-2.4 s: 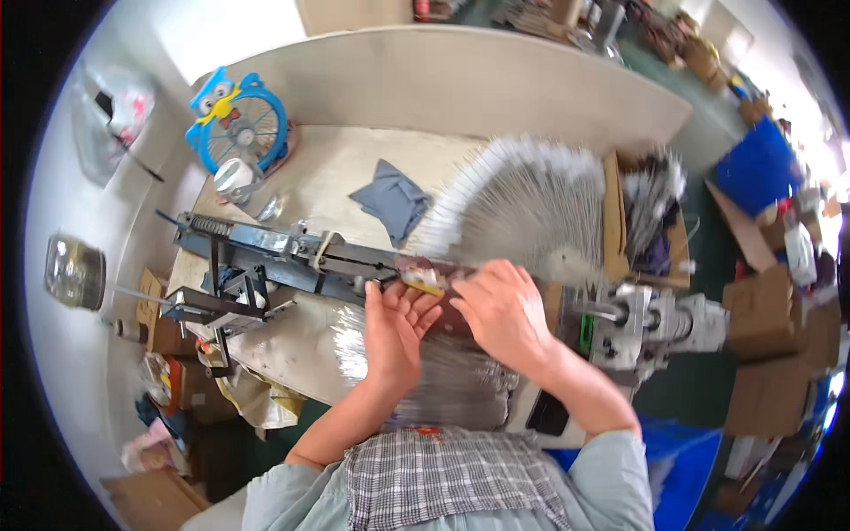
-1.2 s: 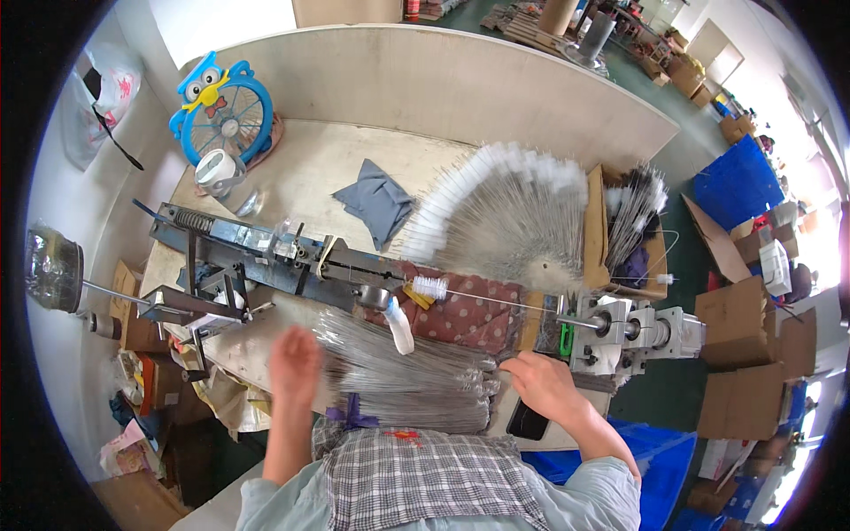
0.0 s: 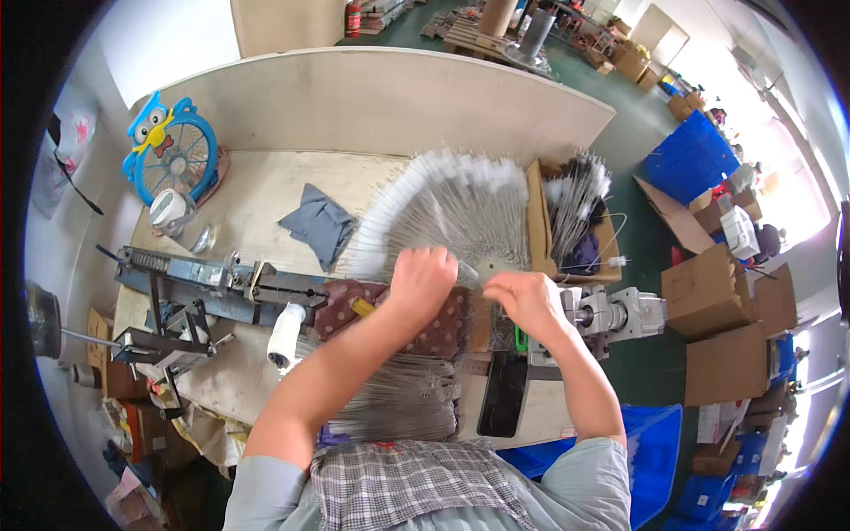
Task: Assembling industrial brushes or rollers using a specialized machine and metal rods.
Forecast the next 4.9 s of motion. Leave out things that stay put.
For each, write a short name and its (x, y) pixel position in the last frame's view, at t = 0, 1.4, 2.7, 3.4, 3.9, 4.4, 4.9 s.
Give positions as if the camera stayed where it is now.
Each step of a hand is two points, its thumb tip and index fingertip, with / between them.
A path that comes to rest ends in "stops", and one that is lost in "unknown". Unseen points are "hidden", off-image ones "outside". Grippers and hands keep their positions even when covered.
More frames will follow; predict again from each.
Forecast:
small yellow brass tool: (363, 308) (365, 310) (408, 306) (362, 297) (360, 302) (352, 293) (358, 290)
white-wrapped machine lever: (286, 335) (328, 330) (339, 337) stops
wire-stem brush with white bristles: (477, 291) (353, 297) stops
left hand: (444, 273)/(444, 270) (357, 336)/(348, 330) (388, 306)/(395, 305) (343, 303)/(356, 309) (327, 300)/(347, 301) (361, 300)/(360, 297) (352, 303)/(354, 295)
right hand: (496, 287)/(495, 278) (382, 340)/(375, 319) (425, 309)/(424, 296) (365, 291)/(366, 286) (357, 306)/(359, 283) (384, 308)/(376, 290) (381, 311)/(374, 292)

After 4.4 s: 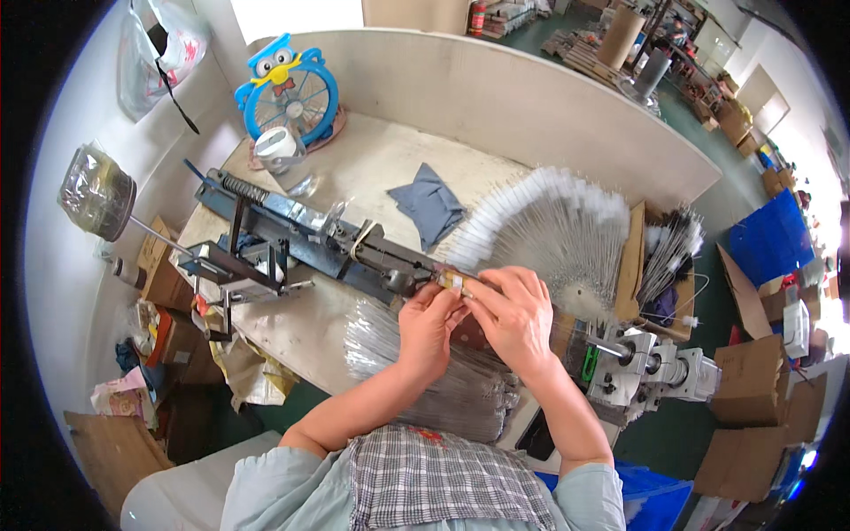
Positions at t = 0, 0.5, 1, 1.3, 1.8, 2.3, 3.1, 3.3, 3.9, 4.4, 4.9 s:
white-wrapped machine lever: (428, 319) (428, 319) (428, 319) (428, 319) (428, 319) (428, 319) (428, 319) (452, 328) (366, 291) stops
wire-stem brush with white bristles: (458, 283) (458, 283) (458, 283) (458, 283) (481, 302) (523, 307) (523, 307) (523, 307) (523, 307) (531, 286) hidden
wire-stem brush with white bristles: hidden hidden hidden hidden hidden hidden hidden hidden (603, 268) (545, 314) (523, 312)
left hand: (453, 289)/(452, 287) (443, 290)/(447, 283) (440, 289)/(447, 285) (435, 285)/(446, 284) (401, 284)/(446, 287) (325, 305)/(333, 297) (390, 316)/(398, 311) (460, 313)/(461, 321) (527, 348)/(522, 350) (514, 273)/(514, 270) (388, 312)/(397, 326)
right hand: (475, 304)/(473, 283) (472, 305)/(471, 285) (469, 303)/(469, 285) (460, 298)/(466, 272) (485, 316)/(487, 308) (491, 380)/(489, 374) (523, 379)/(522, 373) (524, 376)/(516, 365) (625, 319)/(622, 306) (564, 329)/(567, 322) (436, 284)/(440, 282)

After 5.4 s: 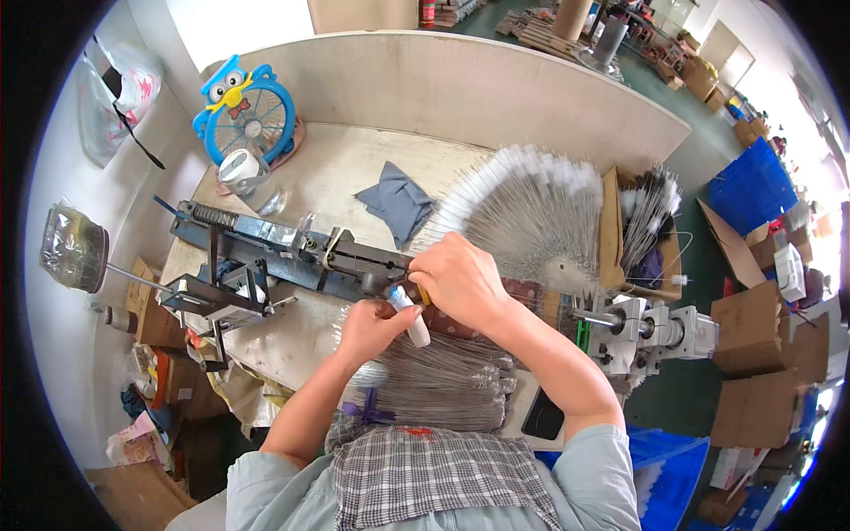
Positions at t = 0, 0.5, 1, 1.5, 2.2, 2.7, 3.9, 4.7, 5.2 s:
small yellow brass tool: (424, 292) (417, 283) (432, 316) (477, 282) (437, 266) (443, 276) (425, 272) stops
wire-stem brush with white bristles: (511, 295) (429, 276) stops
left hand: (413, 312)/(395, 330) (412, 323)/(402, 315) (265, 310)/(280, 314) (408, 323)/(415, 326) (418, 284)/(427, 285) (399, 273)/(433, 277) (412, 282)/(417, 277) (428, 286)/(427, 280) (422, 284)/(424, 280)
right hand: (419, 280)/(423, 276) (420, 294)/(420, 277) (438, 322)/(438, 307) (491, 288)/(492, 276) (448, 270)/(451, 263) (439, 286)/(443, 272) (440, 293)/(434, 273) (453, 293)/(450, 276) (448, 292)/(441, 273)

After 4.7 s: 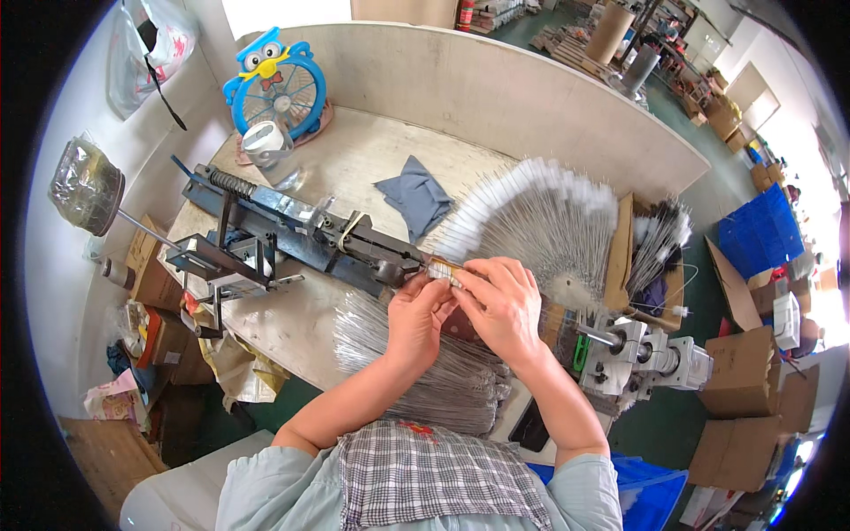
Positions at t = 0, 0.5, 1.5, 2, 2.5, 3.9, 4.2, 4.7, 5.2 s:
wire-stem brush with white bristles: (448, 275) (448, 275) (448, 275) (471, 286) (520, 300) (520, 300) (511, 302) (527, 273) hidden
wire-stem brush with white bristles: hidden hidden hidden hidden hidden (519, 352) (547, 236) (490, 309) (509, 300)
left hand: (441, 281)/(440, 275) (435, 278)/(437, 275) (409, 270)/(435, 272) (395, 268)/(431, 272) (397, 302)/(409, 291) (343, 284)/(383, 309) (532, 329)/(530, 317) (512, 272)/(516, 263) (353, 287)/(382, 313)
right hand: (465, 291)/(465, 275) (460, 290)/(456, 270) (462, 292)/(465, 273) (481, 303)/(481, 292) (492, 341)/(495, 327) (570, 357)/(565, 340) (594, 302)/(594, 290) (555, 323)/(559, 319) (424, 274)/(430, 272)

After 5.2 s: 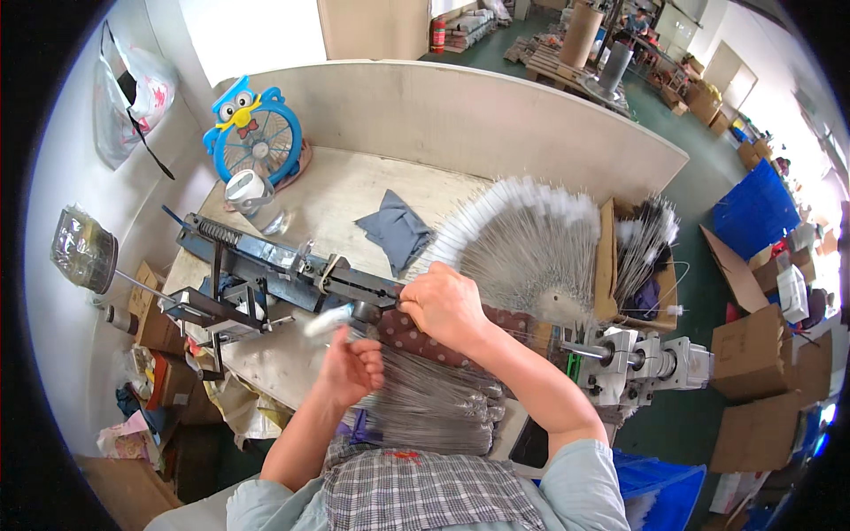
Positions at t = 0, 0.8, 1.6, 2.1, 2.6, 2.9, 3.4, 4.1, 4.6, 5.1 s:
small yellow brass tool: (420, 314) (415, 317) (437, 343) (472, 318) (473, 323) (477, 321) (424, 294) (433, 311) (421, 298) (419, 295)
white-wrapped machine lever: (328, 320) (392, 332) (394, 339) stops
wire-stem brush with white bristles: (491, 324) (417, 306) stops
left hand: (342, 322)/(370, 346) (407, 347)/(403, 336) (276, 328)/(281, 329) (261, 321)/(278, 327) (304, 329)/(308, 331) (462, 324)/(469, 327) (421, 307)/(431, 313) (409, 309)/(418, 307) (415, 312)/(416, 306) (401, 307)/(418, 309)
right hand: (405, 306)/(411, 303) (426, 339)/(428, 332) (457, 348)/(455, 335) (487, 324)/(488, 311) (487, 325)/(489, 312) (487, 325)/(487, 313) (437, 300)/(442, 294) (433, 316)/(435, 295) (435, 319)/(429, 302) (422, 316)/(426, 289)

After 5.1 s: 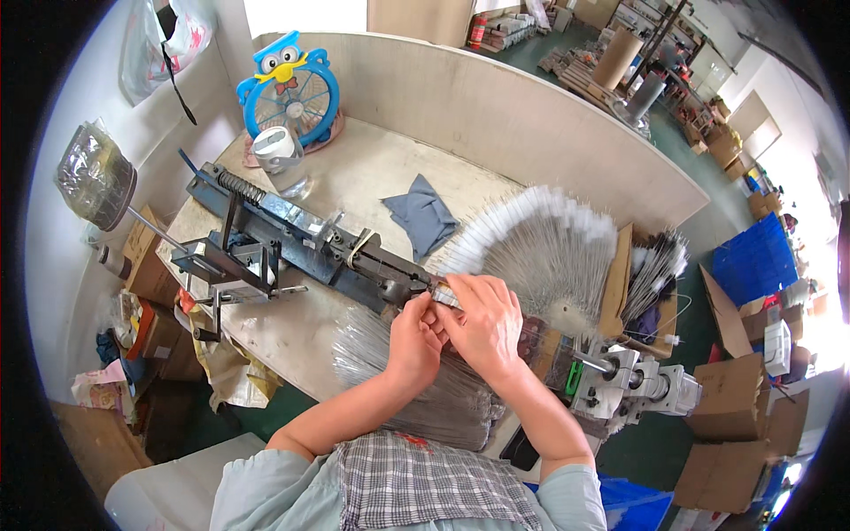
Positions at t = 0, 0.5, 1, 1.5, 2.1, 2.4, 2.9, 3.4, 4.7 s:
small yellow brass tool: (442, 285) (452, 288) (450, 289) (454, 289) (446, 312) stops
white-wrapped machine lever: (419, 327) (419, 327) (419, 327) (419, 327) (419, 327) (419, 327) (419, 327) (443, 340) (392, 321)
wire-stem brush with white bristles: (448, 296) (448, 296) (448, 296) (475, 310) (509, 323) (509, 323) (509, 323) (509, 323) hidden
left hand: (424, 295)/(440, 299) (440, 299)/(444, 295) (431, 298)/(441, 296) (420, 292)/(443, 293) (406, 319)/(415, 310) (221, 320)/(235, 320) (217, 315)/(228, 316) (454, 325)/(461, 334) (491, 350)/(490, 332)
right hand: (445, 308)/(454, 281) (464, 314)/(468, 300) (452, 308)/(462, 284) (476, 320)/(483, 303) (473, 383)/(480, 370) (472, 400)/(479, 383) (486, 382)/(488, 374) (496, 378)/(494, 374) (529, 335)/(529, 329)

